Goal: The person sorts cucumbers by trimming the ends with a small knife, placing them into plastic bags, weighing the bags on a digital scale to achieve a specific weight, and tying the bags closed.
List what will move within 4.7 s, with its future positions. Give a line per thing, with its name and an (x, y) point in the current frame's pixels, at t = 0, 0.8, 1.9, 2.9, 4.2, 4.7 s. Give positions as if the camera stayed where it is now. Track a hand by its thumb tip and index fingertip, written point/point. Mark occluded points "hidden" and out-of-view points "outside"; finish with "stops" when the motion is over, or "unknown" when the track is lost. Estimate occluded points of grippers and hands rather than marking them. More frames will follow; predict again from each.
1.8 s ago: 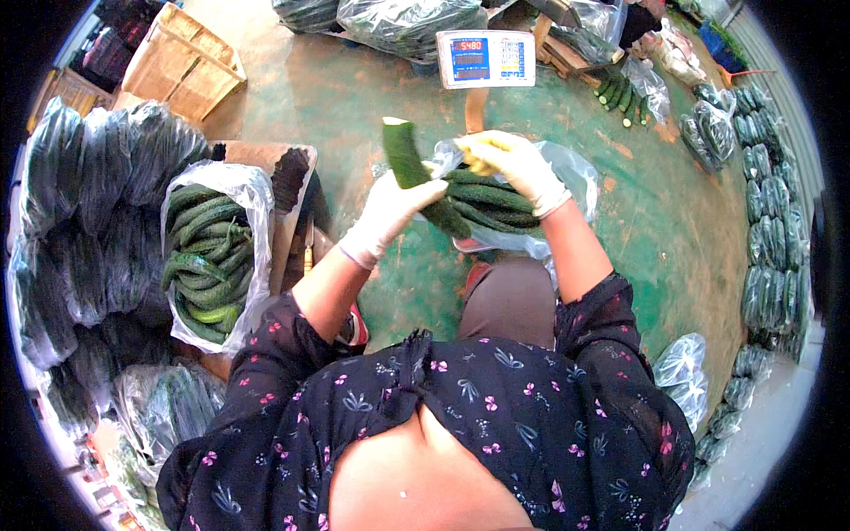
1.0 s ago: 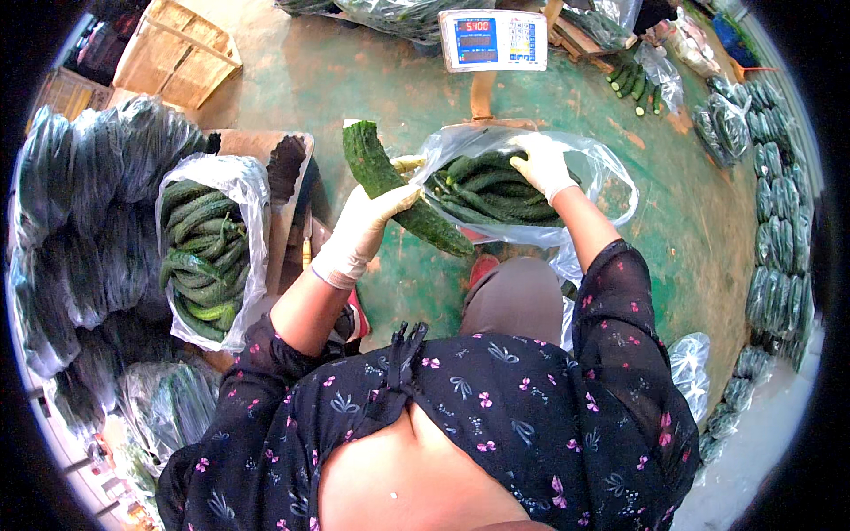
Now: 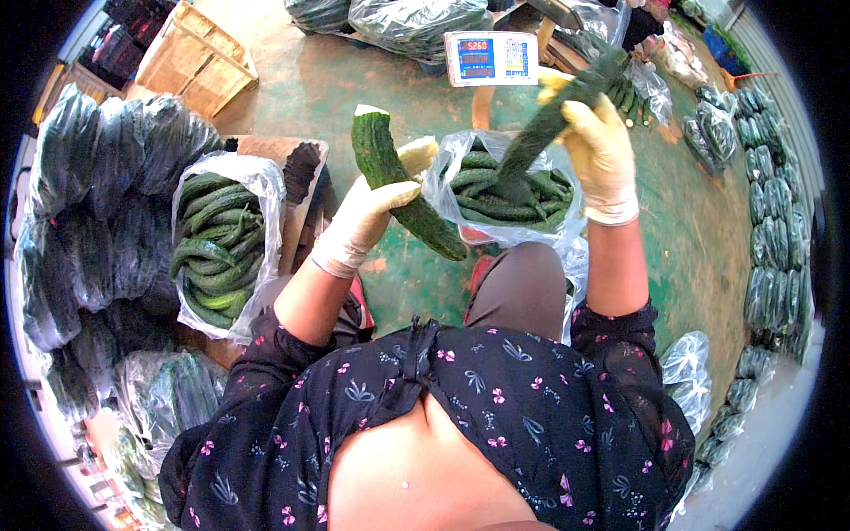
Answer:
thick cucumber with a cut end: (397, 190) hidden (482, 201) hidden hidden hidden
long dark green cucumber: (555, 117) (192, 230) (191, 238) stops
slender green cucumber: hidden hidden hidden (502, 185) (512, 187) (364, 227)
clear plastic bag of cucumbers: (507, 192) (507, 192) (516, 187) (519, 211) stops
left hand: (418, 184)/(430, 148) (184, 226)/(183, 223) (451, 178)/(457, 177) (449, 174)/(441, 169) (334, 238)/(339, 228) (357, 251)/(370, 219)
right hand: (570, 103)/(550, 77) (475, 189)/(463, 173) (460, 191)/(462, 181) (572, 213)/(614, 170) (546, 206)/(554, 179) (440, 276)/(418, 228)

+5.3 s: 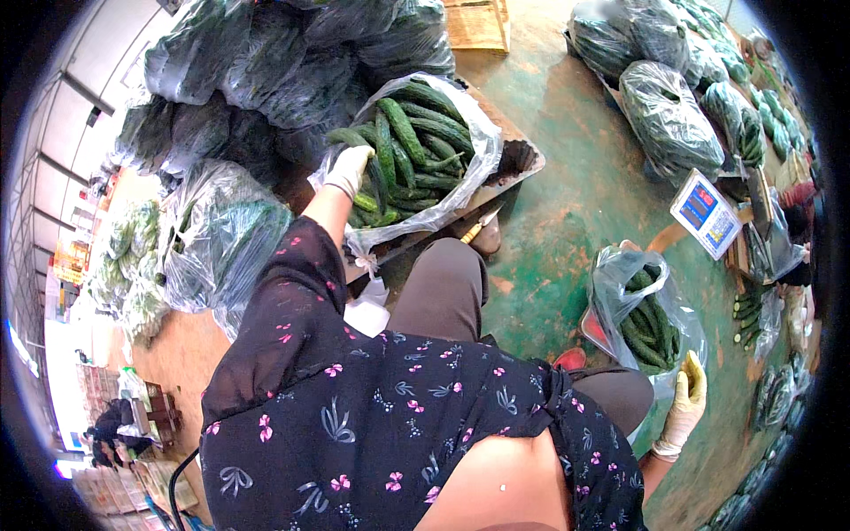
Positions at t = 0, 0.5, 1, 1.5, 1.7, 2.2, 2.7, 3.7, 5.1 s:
slender green cucumber: (361, 153) (335, 149) hidden hidden hidden hidden hidden hidden hidden
clear plastic bag of cucumbers: (644, 316) (644, 316) (644, 316) (655, 304) (670, 303) (664, 306) (662, 305) (658, 308) (629, 292)
left hand: (369, 147)/(364, 150) (377, 160)/(360, 134) (632, 303)/(628, 254) (646, 251)/(640, 262) (676, 238)/(666, 256) (644, 269)/(641, 254) (637, 268)/(630, 243) (668, 304)/(669, 293) (643, 290)/(647, 297)
right hand: (683, 371)/(693, 351) (673, 380)/(689, 364) (662, 366)/(709, 369) (707, 341)/(715, 332) (734, 331)/(742, 315) (705, 344)/(739, 338) (698, 345)/(732, 350) (640, 285)/(642, 269) (672, 269)/(668, 259)

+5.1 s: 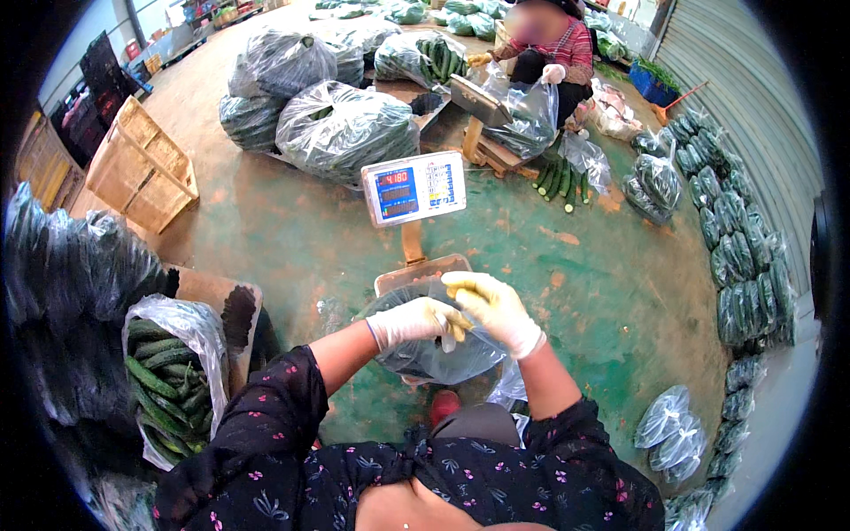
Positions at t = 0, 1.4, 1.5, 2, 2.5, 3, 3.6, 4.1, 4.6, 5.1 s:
left hand: (453, 329)/(466, 329) (445, 302)/(439, 320) (423, 288)/(429, 304) (404, 285)/(419, 303) (453, 323)/(453, 315) (438, 304)/(443, 297) (447, 332)/(454, 326) (433, 318)/(434, 315) (402, 352)/(398, 327) (375, 364)/(373, 329)
right hand: (461, 298)/(452, 288) (478, 279)/(474, 289) (476, 279)/(473, 288) (482, 290)/(481, 295) (442, 306)/(438, 291) (441, 319)/(436, 310) (459, 283)/(441, 282) (427, 286)/(420, 288) (466, 290)/(473, 273) (453, 321)/(462, 298)

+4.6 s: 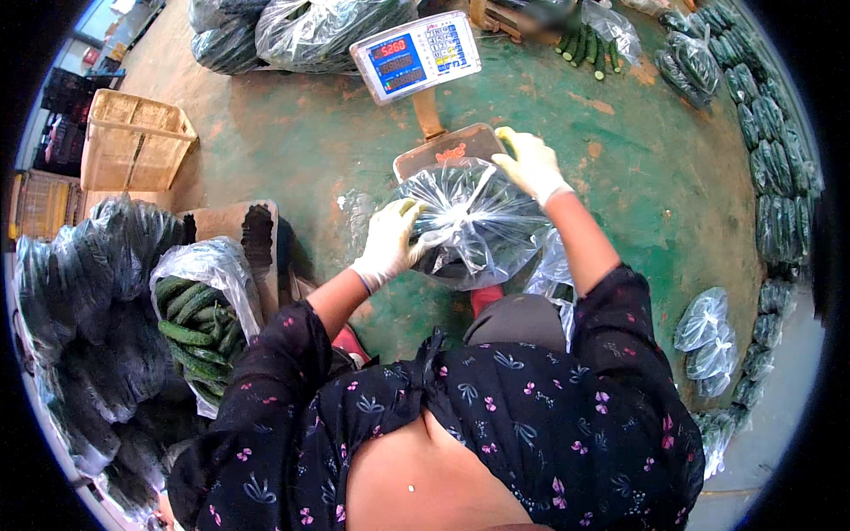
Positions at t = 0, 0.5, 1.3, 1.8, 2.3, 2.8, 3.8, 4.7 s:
clear plastic bag of cucumbers: (470, 223) (455, 224) (472, 226) (490, 238) (599, 279) (651, 261) (673, 233) (673, 233)
left hand: (432, 239)/(425, 211) (407, 256)/(399, 218) (373, 312)/(375, 306) (361, 328)/(361, 323) (347, 324)/(348, 322) (320, 324)/(324, 324) (369, 335)/(371, 322) (291, 455)/(289, 451)
right hand: (496, 162)/(502, 143) (485, 198)/(493, 172) (457, 208)/(459, 210) (483, 212)/(479, 216) (598, 275)/(598, 271) (680, 246)/(681, 245) (569, 264)/(575, 253) (314, 364)/(283, 345)

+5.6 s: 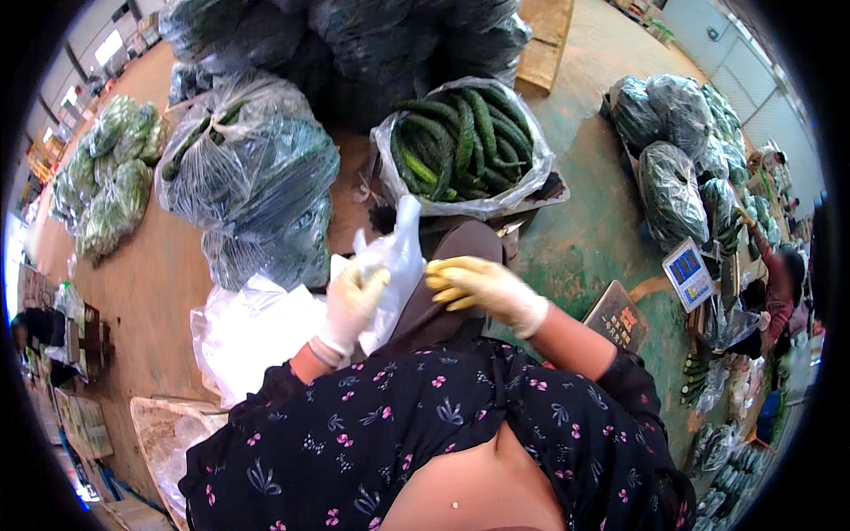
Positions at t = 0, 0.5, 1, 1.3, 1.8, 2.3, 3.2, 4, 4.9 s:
empty plastic bag with handles: (389, 265) (436, 272) (602, 314) (645, 309) (589, 302) (521, 294) (559, 291) (565, 265) (528, 306)
stack of white plastic bags: (259, 335) (259, 335) (336, 314) (278, 322) (258, 335) stops
left hand: (385, 280)/(384, 266) (433, 307)/(431, 263) (318, 271)/(314, 268) (240, 309)/(234, 294) (570, 277)/(567, 287) (533, 292)/(533, 299) (566, 268)/(566, 262) (489, 263)/(482, 261) (494, 238)/(483, 234)
right hand: (451, 272)/(436, 273) (433, 330)/(430, 308) (649, 307)/(641, 290) (682, 300)/(689, 280) (602, 292)/(603, 279) (556, 301)/(557, 298) (569, 286)/(593, 249) (610, 306)/(626, 282) (574, 329)/(571, 328)

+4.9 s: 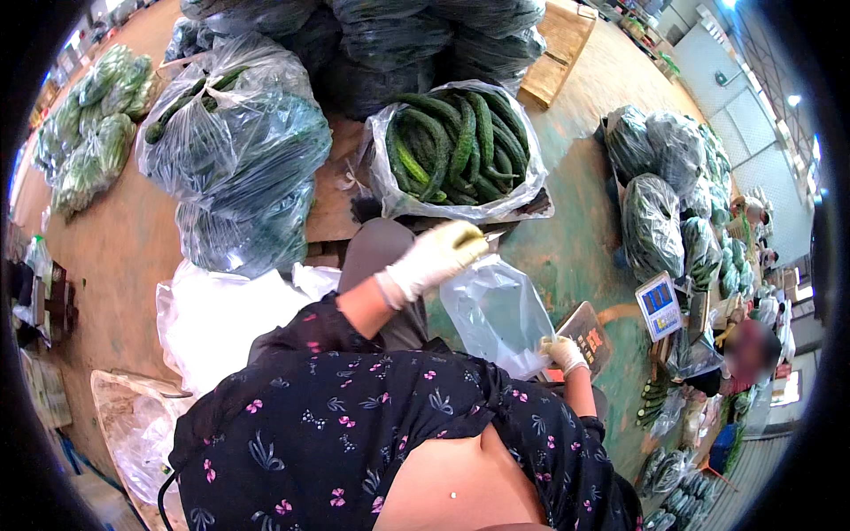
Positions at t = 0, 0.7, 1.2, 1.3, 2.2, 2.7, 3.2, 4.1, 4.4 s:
empty plastic bag with handles: (498, 315) (511, 288) (358, 230) (304, 262) (277, 299) stops
stack of white plastic bags: (226, 316) (244, 358) (222, 364) stops
long empty clear plastic bag: hidden hidden hidden hidden hidden (184, 302) (157, 291) (265, 218) (419, 194)
left hand: (479, 247)/(467, 241) (225, 290)/(229, 291) (174, 329)/(165, 329) (168, 330)/(160, 330) (129, 286)/(132, 282) (159, 298)/(161, 302) (120, 275)/(119, 266) (202, 369)/(196, 359) (182, 313)/(182, 311)
right hand: (540, 341)/(538, 340) (587, 272)/(577, 263) (466, 218)/(451, 184) (381, 273)/(369, 245) (403, 289)/(401, 254) (456, 296)/(457, 273) (324, 274)/(314, 245) (375, 187)/(377, 169) (616, 210)/(601, 168)

